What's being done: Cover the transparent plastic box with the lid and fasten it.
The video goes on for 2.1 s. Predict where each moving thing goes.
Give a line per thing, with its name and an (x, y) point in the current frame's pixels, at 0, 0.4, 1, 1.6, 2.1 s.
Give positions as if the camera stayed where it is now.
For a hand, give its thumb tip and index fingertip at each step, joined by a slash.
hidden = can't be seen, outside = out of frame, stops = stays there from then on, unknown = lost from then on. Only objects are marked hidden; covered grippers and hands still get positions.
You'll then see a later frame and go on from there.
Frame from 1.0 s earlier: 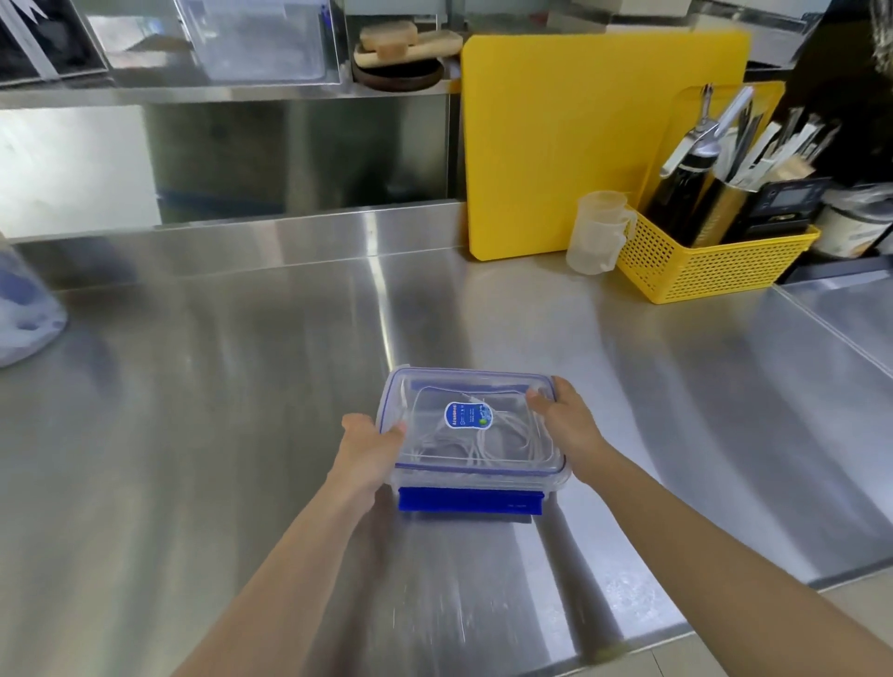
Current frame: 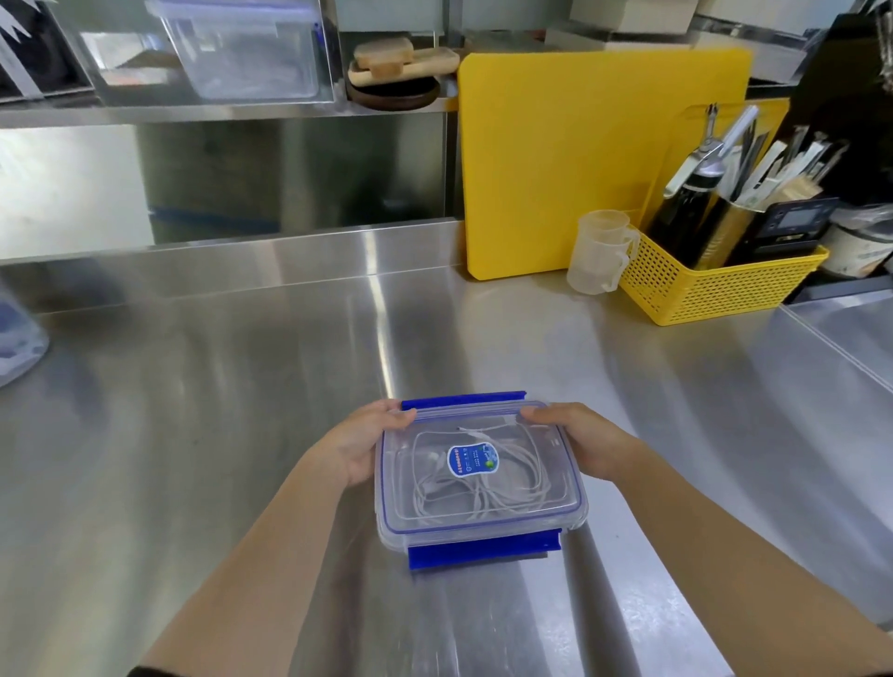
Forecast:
left hand: (418, 419)/(423, 413) (462, 425)/(448, 398) (504, 541)/(539, 481) (508, 551)/(509, 495) (517, 539)/(519, 490)
right hand: (517, 417)/(507, 417) (517, 411)/(506, 389) (512, 408)/(500, 392) (450, 402)/(444, 392) (451, 404)/(445, 394)

